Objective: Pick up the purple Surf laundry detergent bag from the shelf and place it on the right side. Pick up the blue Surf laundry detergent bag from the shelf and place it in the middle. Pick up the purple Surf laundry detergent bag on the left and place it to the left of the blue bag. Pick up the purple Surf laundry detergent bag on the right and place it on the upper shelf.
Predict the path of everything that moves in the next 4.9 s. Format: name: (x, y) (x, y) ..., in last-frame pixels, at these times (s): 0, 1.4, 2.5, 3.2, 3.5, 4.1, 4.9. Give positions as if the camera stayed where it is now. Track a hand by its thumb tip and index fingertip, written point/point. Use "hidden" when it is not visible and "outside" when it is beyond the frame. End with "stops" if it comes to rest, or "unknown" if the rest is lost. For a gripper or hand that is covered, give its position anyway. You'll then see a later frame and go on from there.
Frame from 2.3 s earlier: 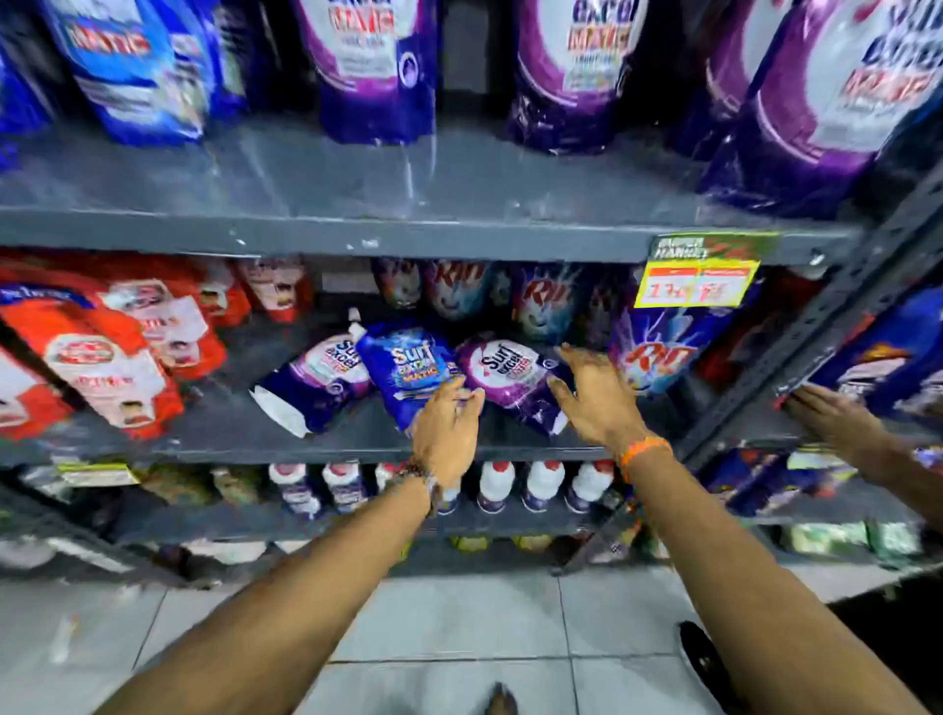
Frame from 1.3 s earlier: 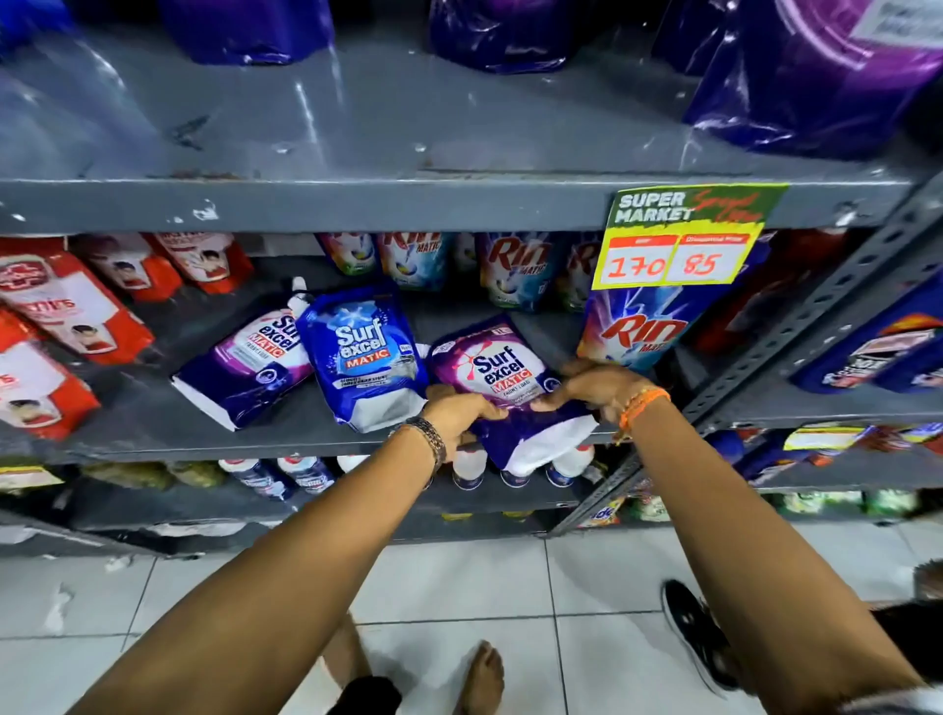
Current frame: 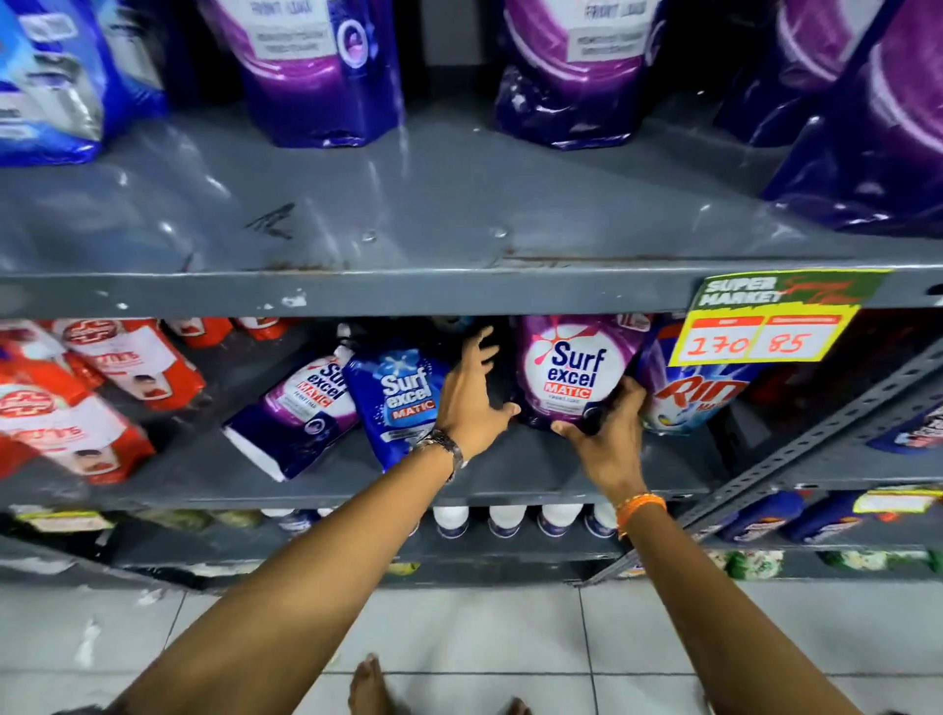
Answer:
purple Surf Excel detergent pouch: (573, 369) (566, 370) (566, 370) (566, 370) (566, 370) (566, 370) (536, 393)
blue Surf Excel detergent pouch: (402, 398) (412, 367) (407, 358) stops
purple Surf Excel detergent pouch: (298, 411) (298, 411) (298, 415) (236, 361) (232, 359) (208, 332) (208, 332)
left hand: (517, 412)/(485, 336) (393, 396)/(365, 322) (276, 413)/(269, 401) (226, 393)/(197, 347) (223, 393)/(199, 346) (396, 451)/(386, 412) (502, 446)/(470, 383)
right hand: (555, 428)/(612, 381) (442, 358)/(456, 320) (320, 412)/(331, 404) (264, 371)/(288, 318) (274, 377)/(291, 326) (589, 462)/(604, 427) (551, 437)/(561, 396)

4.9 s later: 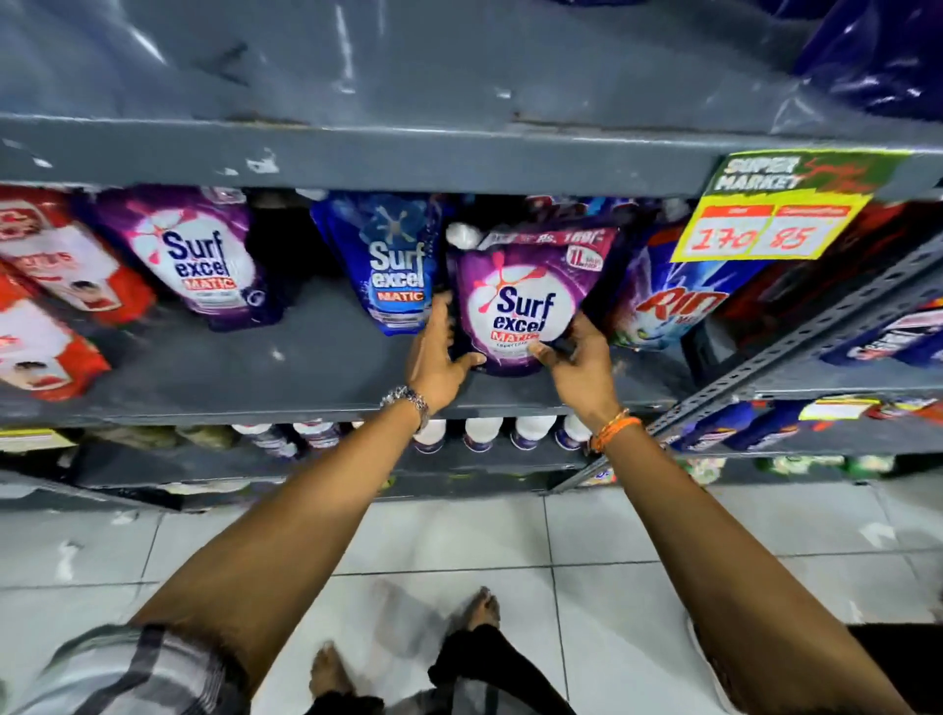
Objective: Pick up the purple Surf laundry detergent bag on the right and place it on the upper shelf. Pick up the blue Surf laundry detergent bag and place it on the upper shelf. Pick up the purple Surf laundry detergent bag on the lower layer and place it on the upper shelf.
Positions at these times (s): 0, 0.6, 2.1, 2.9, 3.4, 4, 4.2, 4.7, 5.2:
purple Surf Excel detergent pouch: (522, 304) (202, 332) (141, 331) (141, 331) (141, 331) (141, 331) (141, 331) (175, 322) (190, 342)
blue Surf Excel detergent pouch: (390, 262) (390, 262) (398, 265) outside outside outside hidden hidden hidden
left hand: (485, 359)/(453, 296) (197, 392)/(142, 316) (397, 329)/(362, 268) (55, 521)/outside outside outside outside (185, 412)/(112, 323) (199, 414)/(132, 341)
right hand: (534, 350)/(545, 309) (241, 379)/(266, 341) (420, 298)/(434, 258) (11, 393)/(35, 261) outside outside outside (201, 352)/(244, 299) (210, 357)/(226, 324)

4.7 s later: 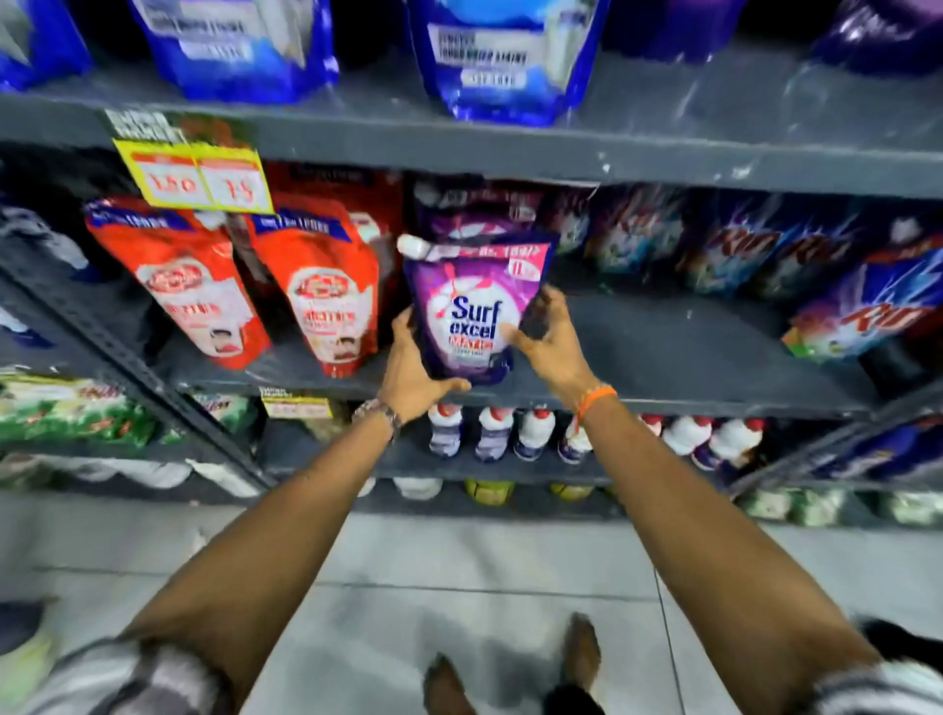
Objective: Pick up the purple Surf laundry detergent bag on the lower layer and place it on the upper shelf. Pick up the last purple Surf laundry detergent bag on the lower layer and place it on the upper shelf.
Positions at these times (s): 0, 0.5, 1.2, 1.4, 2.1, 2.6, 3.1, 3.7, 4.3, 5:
purple Surf Excel detergent pouch: (473, 311) (479, 328) (822, 188) outside outside outside stops
purple Surf Excel detergent pouch: (476, 209) (476, 209) (476, 209) (476, 209) (476, 209) (476, 209) (476, 209) (484, 262) (647, 382) outside
left hand: (471, 385)/(414, 311) (485, 387)/(420, 328) (806, 373)/(703, 217) outside (805, 69)/outside (676, 285)/(625, 179) (485, 346)/(424, 287) (486, 325)/(434, 270) (609, 449)/(537, 372) outside
right hand: (505, 333)/(530, 295) (508, 338)/(518, 313) (942, 177)/outside outside outside outside (534, 296)/(551, 271) (508, 266)/(509, 247) (641, 362)/(645, 336) outside

